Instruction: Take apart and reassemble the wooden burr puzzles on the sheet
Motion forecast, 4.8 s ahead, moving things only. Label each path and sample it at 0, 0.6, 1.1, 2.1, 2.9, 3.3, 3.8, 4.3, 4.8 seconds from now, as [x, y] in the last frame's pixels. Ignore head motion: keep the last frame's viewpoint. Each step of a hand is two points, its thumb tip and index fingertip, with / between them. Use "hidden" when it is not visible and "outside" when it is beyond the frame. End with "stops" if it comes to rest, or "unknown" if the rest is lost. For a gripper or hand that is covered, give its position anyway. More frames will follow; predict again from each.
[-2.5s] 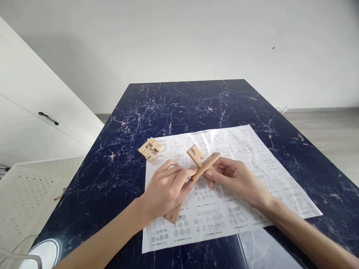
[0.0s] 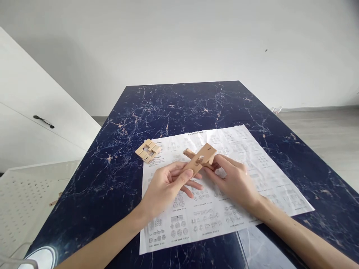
flat wooden cross puzzle (slats 2 and 3): [197, 159] [197, 164] [197, 164] [195, 163] [196, 164] [198, 161] [229, 139] [247, 135] [247, 135]
flat slotted wooden slat marked 1: [199, 161] [207, 167] [204, 168] [196, 166] [199, 166] [198, 163] [229, 139] [248, 135] [248, 135]
left hand: [196, 169]/[199, 167] [203, 177]/[198, 188] [200, 175]/[195, 190] [196, 169]/[191, 188] [195, 172]/[198, 183] [190, 163]/[193, 179] [193, 168]/[193, 180] [195, 171]/[194, 182] [200, 184]/[200, 194]
right hand: [206, 166]/[209, 173] [203, 173]/[203, 177] [204, 173]/[210, 180] [202, 174]/[215, 184] [203, 175]/[210, 184] [204, 173]/[217, 184] [237, 137]/[244, 153] [232, 138]/[235, 149] [204, 173]/[204, 180]

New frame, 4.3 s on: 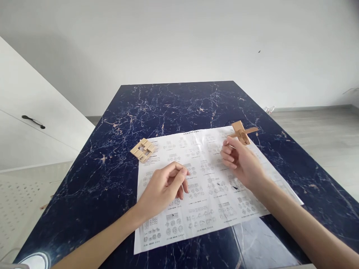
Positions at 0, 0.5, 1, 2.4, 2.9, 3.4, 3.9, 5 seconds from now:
notched wooden block marked 1: [143, 151] [143, 151] [143, 151] hidden hidden [180, 176] [191, 191] [188, 172]
notched wooden block marked 2: [139, 146] [139, 146] [139, 146] [139, 146] [156, 157] [175, 170] [184, 193] [160, 159]
notched wooden block marked 3: [148, 155] [148, 155] [148, 155] hidden [153, 153] [182, 182] [199, 192] [199, 174]
left hand: [190, 170]/[189, 181] [195, 183]/[195, 192] [196, 185]/[194, 195] [169, 161]/[166, 150] [156, 157]/[153, 141] [193, 183]/[183, 161] [199, 218]/[200, 171] [145, 138]/[168, 164]
right hand: [226, 137]/[229, 148] [199, 172]/[200, 178] [198, 172]/[200, 179] [198, 173]/[199, 179] [198, 173]/[199, 179] [198, 173]/[199, 179] [199, 170]/[197, 171] [193, 186]/[191, 162]

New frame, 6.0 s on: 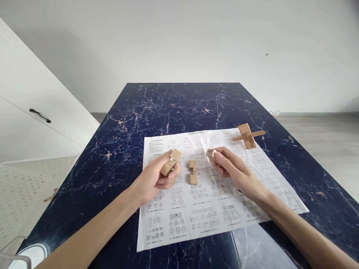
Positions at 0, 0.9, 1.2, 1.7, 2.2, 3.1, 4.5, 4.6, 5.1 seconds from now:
notched wooden block marked 1: [193, 172] [193, 172] [193, 172] [196, 179] [194, 174] [197, 180] [199, 186] stops
notched wooden block marked 2: [171, 162] [178, 156] [182, 163] hidden hidden hidden [173, 167] stops
notched wooden block marked 3: [212, 155] [214, 162] [215, 160] [215, 165] [202, 181] [199, 177] [201, 178] stops
left hand: [175, 148]/[178, 172] [179, 158]/[184, 154] [185, 170]/[189, 154] [199, 194]/[202, 166] [194, 188]/[201, 164] [199, 195]/[201, 166] [198, 178]/[201, 175] [199, 180]/[200, 178] [199, 182]/[200, 175]
right hand: [215, 153]/[214, 164] [218, 152]/[210, 160] [220, 151]/[210, 156] [218, 154]/[209, 159] [208, 180]/[202, 173] [203, 180]/[208, 179] [203, 178]/[209, 183] [203, 179]/[210, 184] [205, 177]/[214, 185]

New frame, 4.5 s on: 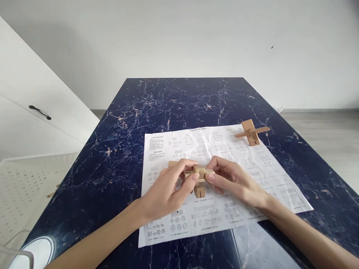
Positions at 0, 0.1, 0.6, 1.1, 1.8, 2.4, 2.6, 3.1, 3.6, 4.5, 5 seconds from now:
notched wooden block marked 1: [200, 183] [200, 184] [201, 184] [189, 165] [183, 158] [190, 165] [189, 164] [192, 168] [194, 171] [197, 178] [196, 178]
notched wooden block marked 2: [173, 164] [173, 164] [173, 164] [184, 164] [199, 165] [204, 174] [210, 164] [205, 169] [212, 171] [208, 180] [204, 181]
notched wooden block marked 3: [202, 176] [202, 176] [202, 177] [187, 158] [183, 154] [188, 158] [187, 158] [191, 162] [193, 165] [195, 172] [196, 172]
left hand: [199, 176]/[202, 173] [200, 178]/[201, 175] [200, 179]/[201, 172] [202, 178]/[192, 158] [198, 169]/[188, 150] [203, 181]/[190, 149] [203, 180]/[190, 150] [201, 181]/[193, 153] [202, 184]/[195, 156] [203, 185]/[200, 161] [206, 185]/[201, 164]
right hand: [205, 175]/[210, 180] [205, 176]/[211, 181] [206, 174]/[216, 182] [210, 161]/[216, 180] [202, 168]/[201, 165] [206, 183]/[197, 180] [204, 173]/[203, 169] [212, 160]/[192, 163] [215, 174]/[200, 160] [212, 190]/[196, 164] [207, 191]/[193, 165]

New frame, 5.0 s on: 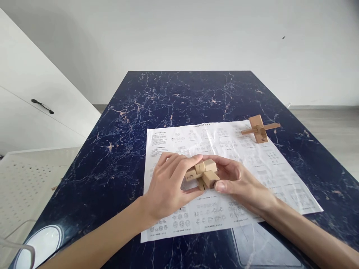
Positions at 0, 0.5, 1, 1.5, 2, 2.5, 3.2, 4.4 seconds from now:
notched wooden block marked 1: [201, 176] [201, 175] [204, 182] [212, 165] [244, 132] stops
notched wooden block marked 2: [209, 179] [205, 175] [207, 186] [216, 164] [244, 132] stops
notched wooden block marked 3: [200, 170] [200, 168] [198, 180] [207, 163] [244, 132] stops
left hand: [210, 183]/[206, 161] [214, 192]/[203, 160] [212, 196]/[210, 167] [211, 186]/[202, 150] [205, 177]/[200, 156] [204, 175]/[202, 159] [201, 182]/[196, 190] [194, 172]/[193, 172]
right hand: [212, 189]/[197, 161] [211, 175]/[200, 165] [212, 172]/[217, 186] [218, 156]/[216, 181] [238, 138]/[241, 131] [239, 136]/[239, 140] [204, 169]/[207, 177] [200, 171]/[203, 182]

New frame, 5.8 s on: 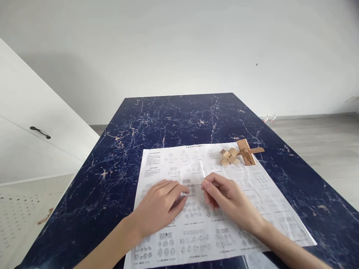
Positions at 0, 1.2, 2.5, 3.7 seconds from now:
flat wooden cross puzzle (slats 2 and 3): [247, 152] [246, 150] [198, 191] [193, 204]
flat slotted wooden slat marked 1: [248, 152] [248, 150] [199, 190] [192, 208]
left hand: [186, 198]/[189, 195] [185, 199]/[188, 198] [178, 186]/[182, 171] [197, 235]/[198, 188]
right hand: [202, 181]/[207, 195] [250, 153]/[255, 153] [197, 202]/[209, 225] [191, 219]/[207, 229]

